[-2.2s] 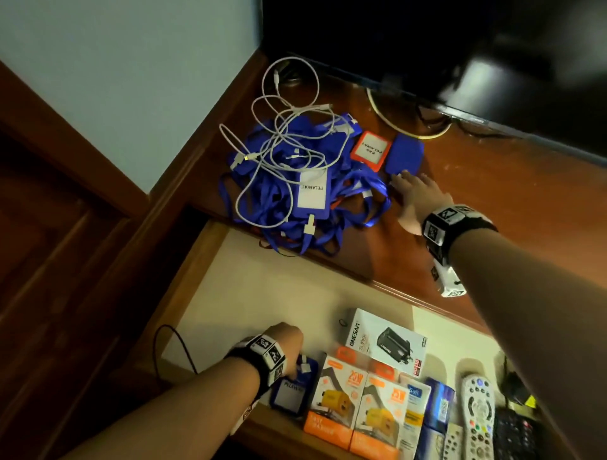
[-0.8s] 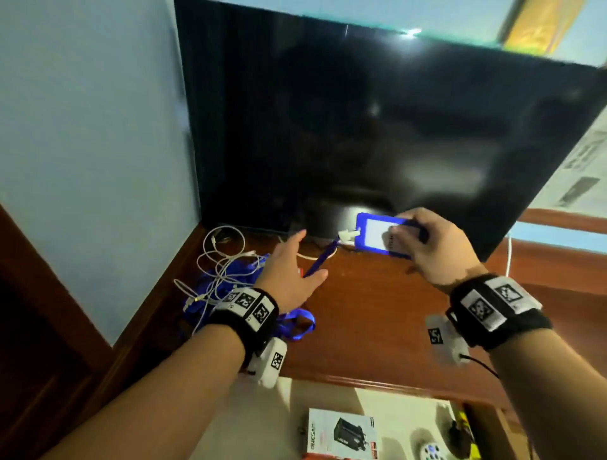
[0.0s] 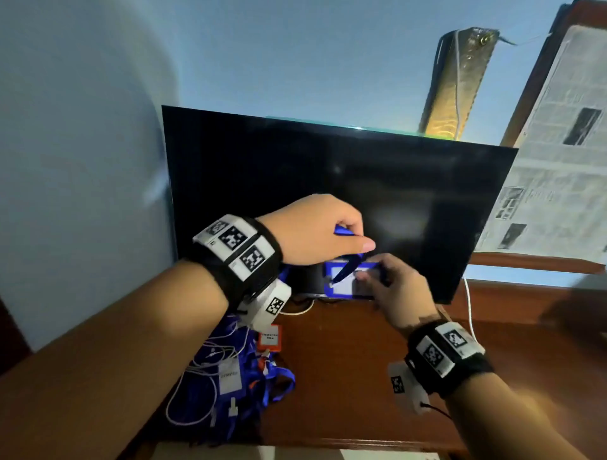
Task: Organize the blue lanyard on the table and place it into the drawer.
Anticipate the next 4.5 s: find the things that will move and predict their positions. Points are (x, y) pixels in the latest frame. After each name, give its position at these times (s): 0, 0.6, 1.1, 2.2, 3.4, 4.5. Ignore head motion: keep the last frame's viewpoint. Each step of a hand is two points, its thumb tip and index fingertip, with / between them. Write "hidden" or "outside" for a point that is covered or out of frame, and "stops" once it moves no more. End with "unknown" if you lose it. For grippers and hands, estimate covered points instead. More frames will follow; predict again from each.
blue badge holder with lanyard: (353, 280) (353, 252) (340, 297) (344, 284) (245, 417) outside
left hand: (369, 241)/(352, 247) (309, 280)/(305, 300) (343, 287)/(318, 301) (332, 305)/(332, 288) (227, 393)/(254, 401) outside
right hand: (360, 274)/(364, 269) (373, 253)/(370, 248) (338, 288)/(338, 289) (355, 279)/(354, 276) (263, 419)/(256, 435) (282, 411)/(279, 414)

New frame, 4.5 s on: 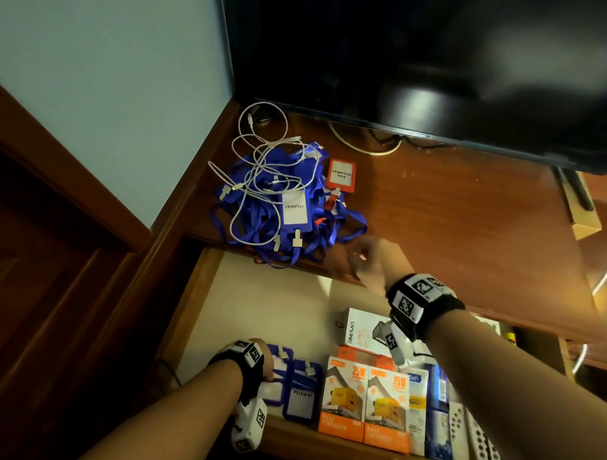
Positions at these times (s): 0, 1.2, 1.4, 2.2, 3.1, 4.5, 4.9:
blue badge holder with lanyard: (295, 209) (315, 195) (357, 151) outside outside hidden (553, 78)
left hand: (275, 369)/(260, 364) (256, 271)/(248, 284) (275, 211)/(271, 217) (277, 106)/(277, 106) (481, 82)/(490, 45) (493, 135)/(444, 184) outside
right hand: (353, 255)/(348, 257) (323, 195)/(333, 206) (360, 153)/(369, 159) outside outside outside (447, 144)/(462, 141)

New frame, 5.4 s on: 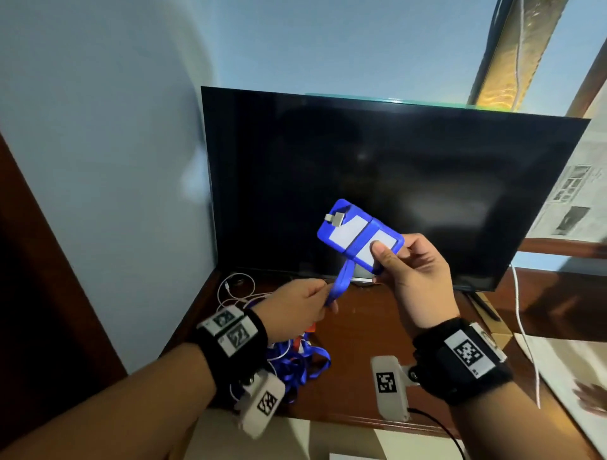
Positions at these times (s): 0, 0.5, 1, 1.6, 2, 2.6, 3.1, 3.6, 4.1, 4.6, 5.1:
blue badge holder with lanyard: (360, 236) (321, 308) (313, 302) (283, 365) outside outside outside outside outside outside hidden
red badge holder with lanyard: (302, 320) (302, 320) (302, 320) (302, 320) (302, 320) (302, 320) (302, 320) (318, 324) (337, 349) (357, 369) (376, 260)
left hand: (328, 289)/(330, 314) (323, 282)/(322, 287) (301, 283)/(315, 290) (258, 363)/(279, 359) outside outside outside outside outside outside (279, 388)/(268, 377)
right hand: (378, 249)/(385, 253) (333, 304)/(332, 302) (335, 305)/(340, 301) (290, 377)/(291, 381) outside (292, 385)/(292, 386) (317, 336)/(311, 314) (320, 352)/(315, 328) (343, 365)/(343, 345) (355, 381)/(364, 355) (376, 260)/(381, 260)

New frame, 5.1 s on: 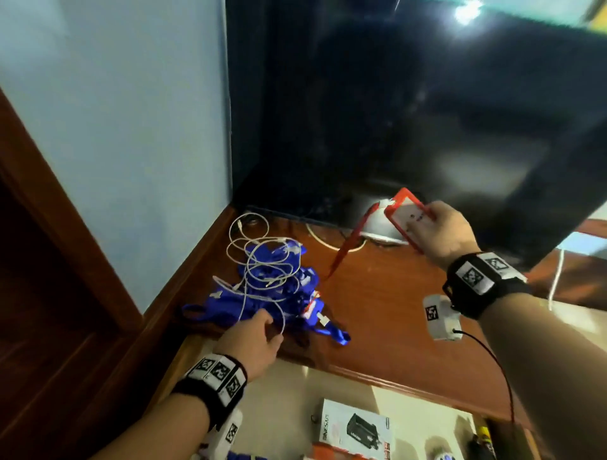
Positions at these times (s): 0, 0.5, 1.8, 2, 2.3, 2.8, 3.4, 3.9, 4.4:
red badge holder with lanyard: (412, 219) (507, 105) (556, 119) (519, 176) (415, 257) (435, 192) (362, 279) (327, 307) (311, 311)
left hand: (283, 337)/(272, 324) (423, 176)/(418, 175) (405, 232)/(376, 274) (450, 294)/(412, 316) (443, 162)/(406, 190) (378, 263)/(370, 278) (362, 266)/(353, 261) (325, 264)/(331, 259) (304, 311)/(320, 301)
right hand: (411, 219)/(416, 220) (503, 113)/(519, 110) (515, 162)/(537, 151) (476, 197)/(497, 191) (400, 263)/(406, 251) (428, 222)/(445, 211) (354, 282)/(353, 264) (344, 306)/(344, 280) (321, 320)/(330, 312)

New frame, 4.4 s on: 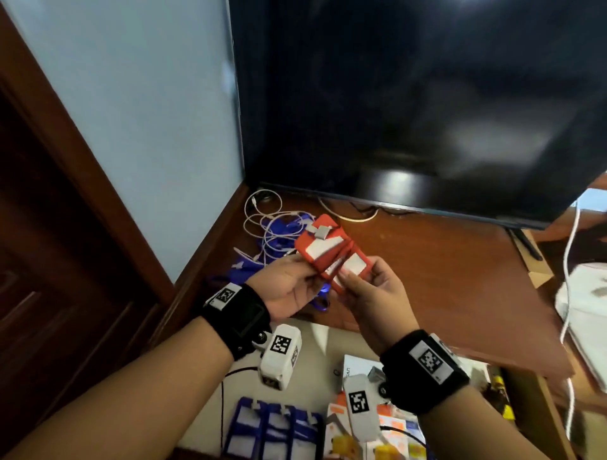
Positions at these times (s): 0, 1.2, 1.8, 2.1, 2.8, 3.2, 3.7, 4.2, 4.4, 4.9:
red badge holder with lanyard: (333, 252) (259, 369) (260, 370) (261, 370) stops
blue badge holder with lanyard: hidden hidden (342, 274) (342, 274) (363, 220) (392, 135) (532, 94) (434, 180) (389, 169) (428, 133)
left hand: (324, 265)/(338, 256) (260, 378)/(253, 376) (257, 377)/(243, 372) (255, 375)/(238, 368) (279, 306)/(261, 322) (377, 199)/(351, 165) (383, 177)/(383, 189) (429, 137)/(415, 148) (470, 91)/(431, 110) (361, 150)/(347, 166)
right hand: (341, 271)/(349, 264) (332, 288)/(329, 286) (333, 269)/(343, 275) (332, 270)/(338, 277) (374, 212)/(381, 209) (407, 142)/(424, 137) (515, 112)/(517, 106) (438, 169)/(437, 173) (403, 171)/(410, 176) (471, 137)/(479, 141)

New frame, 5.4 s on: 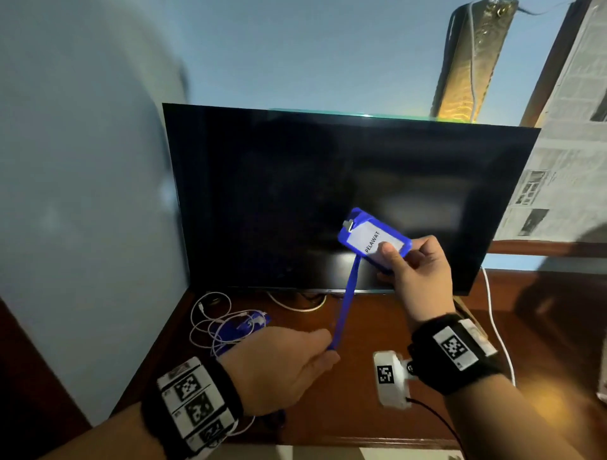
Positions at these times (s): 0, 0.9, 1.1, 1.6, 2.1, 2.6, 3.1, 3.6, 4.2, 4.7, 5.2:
blue badge holder with lanyard: (375, 240) (343, 306) (313, 358) (280, 386) (275, 377) outside outside outside stops
blue lanyard strap: hidden hidden hidden hidden hidden hidden hidden hidden (277, 379) (289, 329) (306, 288)
left hand: (338, 359)/(322, 366) (314, 357)/(314, 371) (312, 360)/(301, 362) (273, 368)/(286, 357) (254, 381)/(265, 370) outside outside outside (218, 448)/(218, 412) (237, 403)/(232, 376) (236, 409)/(230, 367)
right hand: (387, 246)/(402, 253) (359, 310)/(374, 319) (325, 349)/(338, 353) (301, 385)/(318, 380) (289, 384)/(295, 392) outside outside outside (273, 387)/(276, 377) (305, 320)/(308, 322) (333, 241)/(334, 245)

